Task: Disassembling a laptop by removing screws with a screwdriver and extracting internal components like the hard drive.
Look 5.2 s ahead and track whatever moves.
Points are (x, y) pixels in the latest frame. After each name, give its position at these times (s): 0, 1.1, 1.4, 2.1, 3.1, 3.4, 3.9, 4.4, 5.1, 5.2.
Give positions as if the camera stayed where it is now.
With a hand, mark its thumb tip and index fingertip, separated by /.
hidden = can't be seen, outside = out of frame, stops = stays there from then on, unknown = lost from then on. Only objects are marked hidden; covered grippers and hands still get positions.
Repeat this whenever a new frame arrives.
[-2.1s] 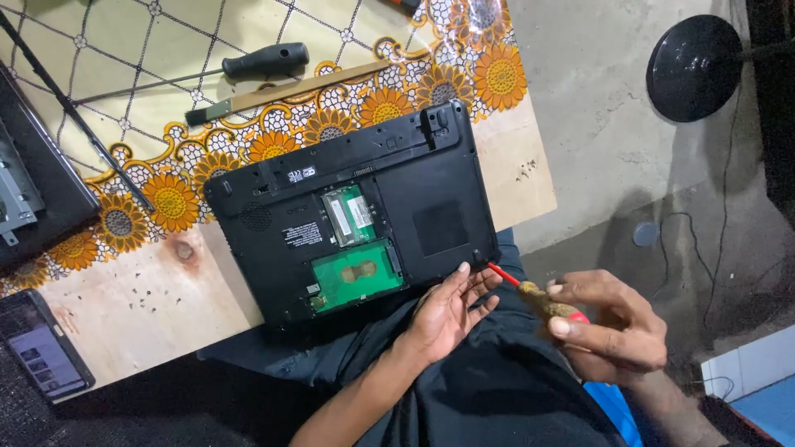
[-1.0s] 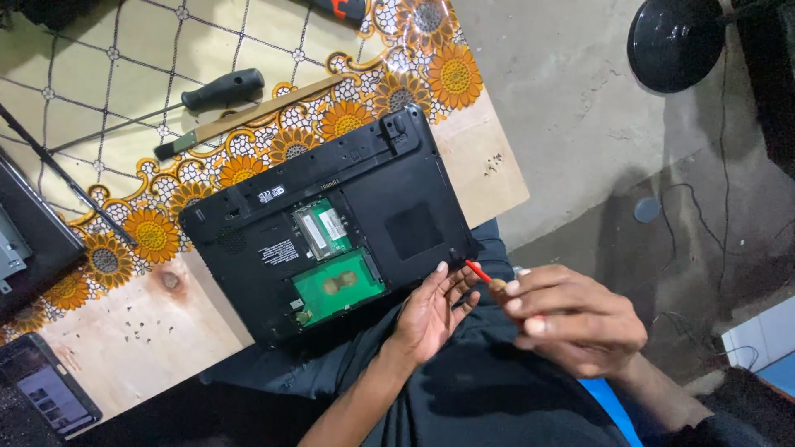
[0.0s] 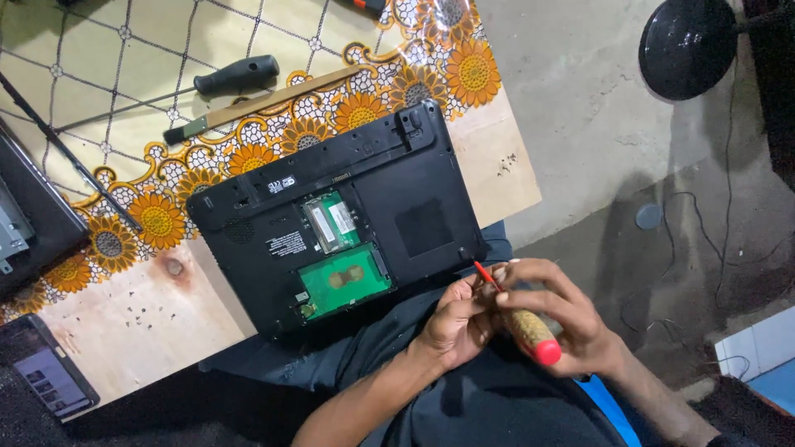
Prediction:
red and yellow screwdriver: (519, 318) (528, 317) (542, 324) (511, 323) (517, 324) (519, 324) (520, 323) (531, 310) (523, 321) (522, 321)
left hand: (495, 296)/(507, 268) (504, 362)/(499, 359) (583, 376)/(615, 369) (547, 368)/(546, 363) (526, 348)/(534, 337) (517, 335)/(530, 333) (515, 326)/(521, 327) (516, 308)/(519, 305) (530, 317)/(517, 304) (528, 318)/(513, 306)
right hand: (517, 329)/(501, 303) (505, 310)/(496, 298) (518, 307)/(496, 320) (501, 314)/(492, 307) (508, 307)/(499, 295) (492, 302)/(495, 295) (506, 306)/(494, 290) (512, 301)/(498, 286) (512, 304)/(493, 286) (511, 300)/(491, 286)

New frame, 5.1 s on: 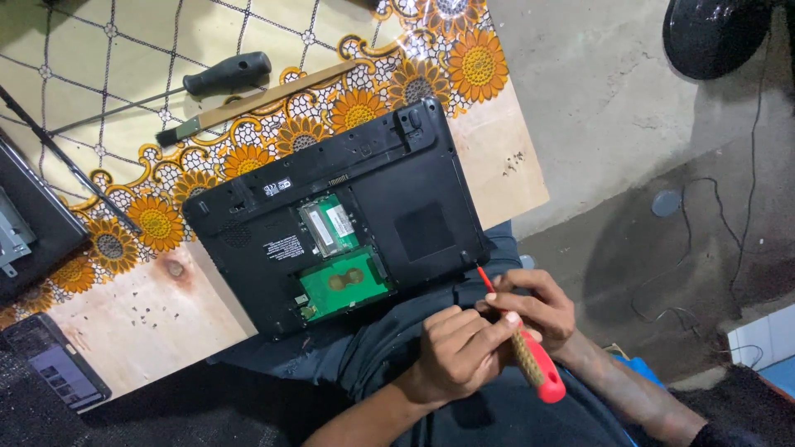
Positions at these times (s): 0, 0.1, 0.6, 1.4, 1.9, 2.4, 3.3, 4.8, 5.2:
red and yellow screwdriver: (520, 335) (520, 335) (521, 331) (518, 335) (517, 335) (520, 332) (518, 337) (521, 330) (529, 311)
left hand: (527, 332)/(515, 318) (526, 333)/(510, 320) (518, 328)/(506, 321) (528, 332)/(503, 329) (531, 339)/(503, 331) (520, 331)/(510, 317) (522, 336)/(517, 313) (518, 334)/(515, 313) (492, 312)/(468, 273)
right hand: (509, 317)/(491, 296) (509, 313)/(489, 296) (514, 313)/(493, 295) (505, 316)/(489, 297) (508, 319)/(489, 298) (511, 317)/(492, 300) (524, 336)/(488, 299) (507, 309)/(492, 291) (510, 303)/(492, 286)

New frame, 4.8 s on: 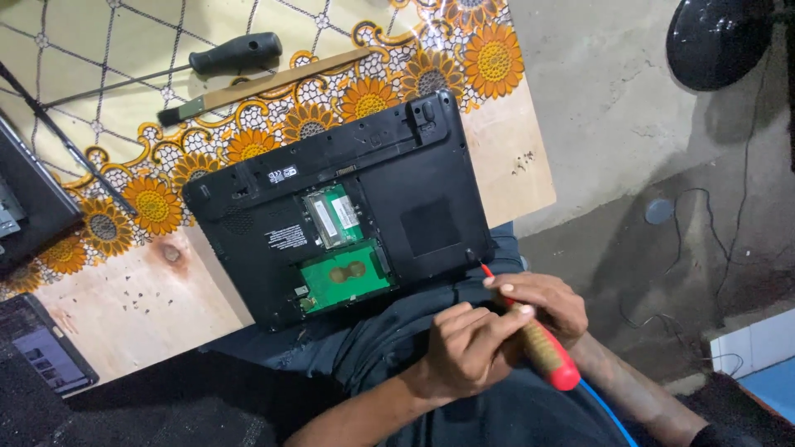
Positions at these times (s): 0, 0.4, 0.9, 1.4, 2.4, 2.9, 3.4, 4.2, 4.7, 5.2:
red and yellow screwdriver: (532, 330) (538, 312) (547, 303) (551, 307) (544, 299) (544, 318) (560, 322) (595, 308) (613, 161) (551, 140)
left hand: (529, 335)/(526, 313) (500, 311)/(479, 271) (481, 322)/(469, 321) (477, 318)/(470, 313) (478, 314)/(466, 313) (477, 314)/(469, 310) (471, 309)/(467, 313) (442, 280)/(450, 277) (160, 298)/(156, 291) (167, 276)/(161, 269)
right hand: (518, 309)/(501, 290) (520, 303)/(501, 286) (521, 289)/(506, 273) (505, 289)/(504, 278) (519, 287)/(505, 267) (522, 305)/(503, 284) (529, 327)/(519, 288) (531, 297)/(548, 284) (584, 155)/(582, 141) (521, 146)/(523, 132)

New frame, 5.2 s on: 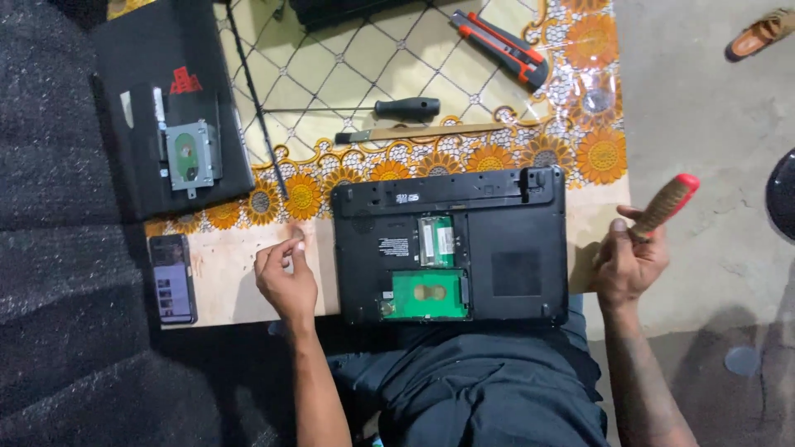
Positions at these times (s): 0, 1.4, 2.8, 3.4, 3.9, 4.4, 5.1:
red and yellow screwdriver: (648, 222) (658, 233) (653, 187) (626, 178) (587, 172) (612, 182) (618, 169)
left hand: (298, 247)/(296, 240) (312, 247)/(307, 234) (308, 245)/(301, 239) (307, 246)/(299, 240) (298, 228)/(287, 219) (634, 173)/(702, 150) (630, 187)/(668, 144)
right hand: (620, 221)/(622, 211) (632, 232)/(628, 219) (605, 166)/(613, 176) (584, 163)/(601, 170) (566, 171)/(585, 172) (585, 196)/(598, 193) (575, 178)/(577, 173)

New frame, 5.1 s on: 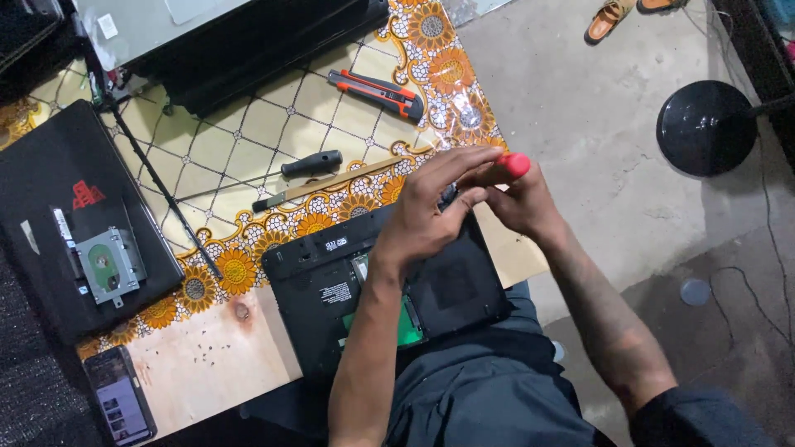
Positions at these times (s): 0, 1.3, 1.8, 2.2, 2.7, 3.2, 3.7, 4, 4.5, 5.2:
red and yellow screwdriver: (486, 175) (463, 166) (474, 173) (464, 166) (471, 167) (471, 163) (476, 169) (478, 164) (495, 151) (487, 172)
left hand: (489, 191)/(500, 152) (493, 182)/(478, 131) (451, 208)/(442, 184) (448, 205)/(439, 183) (448, 205)/(440, 181) (447, 204)/(439, 181) (449, 204)/(440, 180) stops
right hand: (465, 189)/(465, 184) (453, 184)/(460, 180) (461, 182)/(461, 187) (457, 179)/(458, 181) (462, 178)/(457, 177) (461, 175)/(458, 179) (463, 178)/(462, 181) (458, 180)/(461, 177) (469, 169)/(472, 168) (472, 171)/(474, 180)

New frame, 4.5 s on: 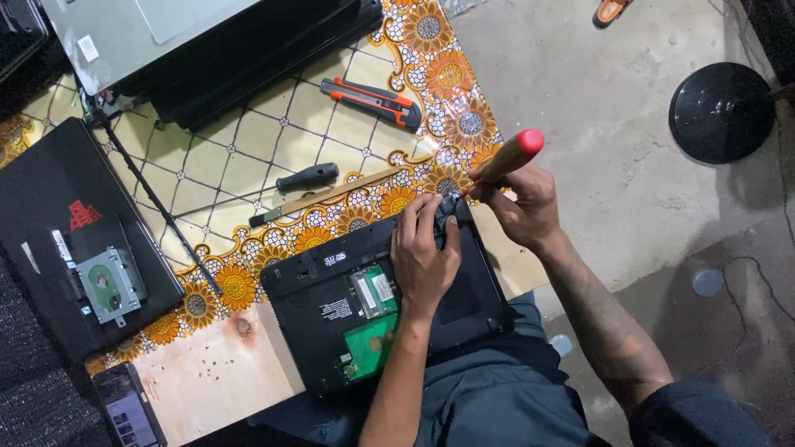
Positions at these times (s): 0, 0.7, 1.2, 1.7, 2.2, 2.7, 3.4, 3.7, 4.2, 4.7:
red and yellow screwdriver: (497, 168) (489, 190) (480, 182) (486, 188) (490, 188) (485, 186) (497, 183) (507, 188) (521, 205) (554, 208)
left hand: (448, 219)/(441, 196) (453, 215)/(443, 192) (456, 211)/(447, 190) (454, 206)/(447, 187) (453, 205)/(446, 188) (452, 202)/(444, 185) (452, 199)/(443, 185) (454, 200)/(445, 182) (441, 216)/(439, 208) (273, 317)/(273, 311)
right hand: (470, 186)/(473, 185) (473, 190)/(476, 198) (478, 181)/(469, 185) (471, 181)/(467, 188) (467, 187)/(467, 177) (468, 183)/(467, 179) (488, 183)/(475, 162) (487, 192)/(478, 169) (477, 214)/(492, 192) (537, 231)/(545, 206)

